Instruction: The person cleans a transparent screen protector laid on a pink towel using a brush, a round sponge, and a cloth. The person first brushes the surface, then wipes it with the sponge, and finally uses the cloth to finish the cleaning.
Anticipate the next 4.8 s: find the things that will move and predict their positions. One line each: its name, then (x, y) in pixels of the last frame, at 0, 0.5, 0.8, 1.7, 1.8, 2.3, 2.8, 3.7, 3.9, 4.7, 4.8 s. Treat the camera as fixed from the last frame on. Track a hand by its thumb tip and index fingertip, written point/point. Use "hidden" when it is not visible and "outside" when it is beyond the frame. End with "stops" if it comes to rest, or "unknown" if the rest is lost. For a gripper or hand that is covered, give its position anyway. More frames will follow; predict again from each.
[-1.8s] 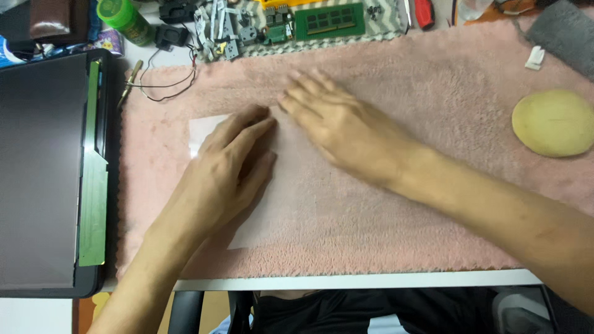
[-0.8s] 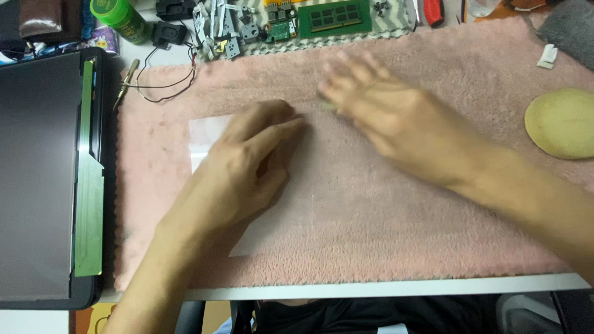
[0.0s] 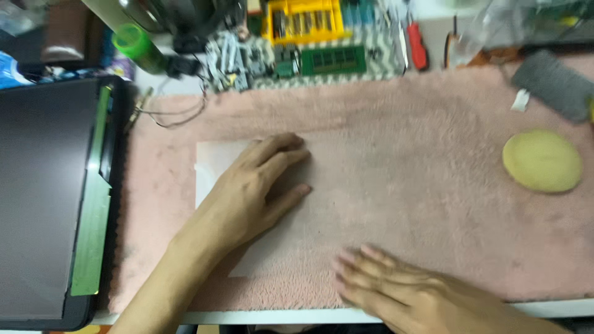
transparent screen protector sheet: (342, 203) (342, 203) (342, 203) (342, 203) (342, 203) (342, 203) (342, 203) (323, 210) (325, 210) (337, 199) (333, 201)
round olive-brown sponge: hidden hidden hidden hidden hidden (334, 236) (277, 239) (433, 93) stops
left hand: (307, 187)/(307, 156) (321, 180)/(330, 155) (326, 181)/(330, 158) (340, 196)/(346, 152) (347, 193)/(347, 151) (239, 194)/(241, 156) (206, 222)/(204, 181) (192, 190)/(203, 159) (197, 177)/(207, 149) (221, 187)/(216, 138) (222, 189)/(217, 142)
right hand: outside/(337, 287) (361, 163)/(340, 143) (371, 248)/(344, 224) (393, 211)/(374, 192) (406, 249)/(378, 220) (359, 264)/(311, 257) (284, 284)/(250, 273) (480, 83)/(488, 53) (507, 107)/(485, 180) (530, 162)/(495, 139) (526, 159)/(493, 138)

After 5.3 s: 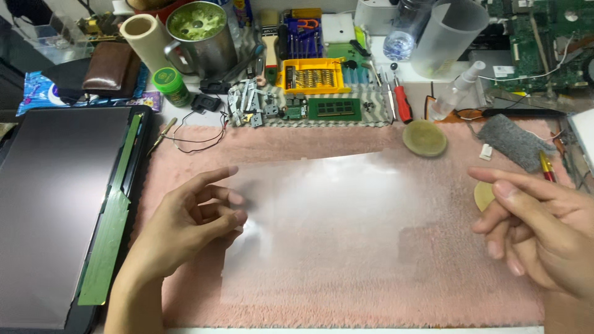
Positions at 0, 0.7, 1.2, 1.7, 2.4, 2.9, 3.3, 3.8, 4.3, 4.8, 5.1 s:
transparent screen protector sheet: (337, 227) (345, 228) (343, 226) (325, 225) stops
folded gray cloth: (516, 142) (516, 142) (516, 142) (513, 136) (512, 135) (561, 100) (326, 195) (260, 207) (328, 200) (444, 178) (354, 216)
left hand: (241, 217)/(238, 172) (237, 223)/(237, 176) (240, 214)/(242, 178) (244, 194)/(238, 165) (249, 195)/(244, 167) (235, 212)/(244, 174) (244, 211)/(243, 173) (240, 214)/(239, 165) (240, 212)/(242, 170) (243, 211)/(243, 170) (239, 203)/(240, 166)
right hand: (502, 187)/(475, 172) (526, 172)/(519, 154) (484, 221)/(492, 168) (502, 143)/(513, 111) (505, 122)/(510, 96) (552, 55)/(543, 58) (305, 178)/(302, 152) (243, 190)/(247, 163) (314, 185)/(330, 164) (425, 166)/(450, 139) (327, 196)/(341, 199)

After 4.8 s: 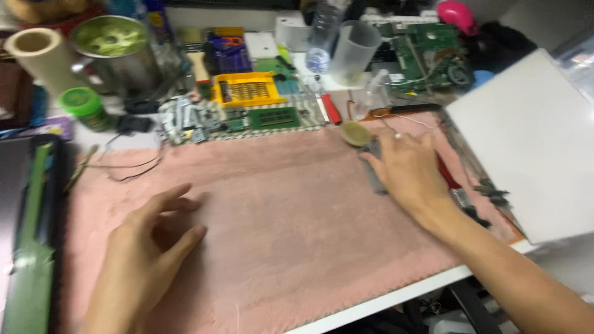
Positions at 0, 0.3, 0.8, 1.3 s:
folded gray cloth: (375, 167) (310, 215) (210, 254) (271, 226)
left hand: (201, 233)/(194, 190) (197, 224)/(191, 185) (185, 218)/(182, 184) (197, 223)/(183, 184)
right hand: (361, 158)/(375, 133) (287, 199)/(299, 199) (193, 233)/(211, 222) (251, 208)/(274, 201)

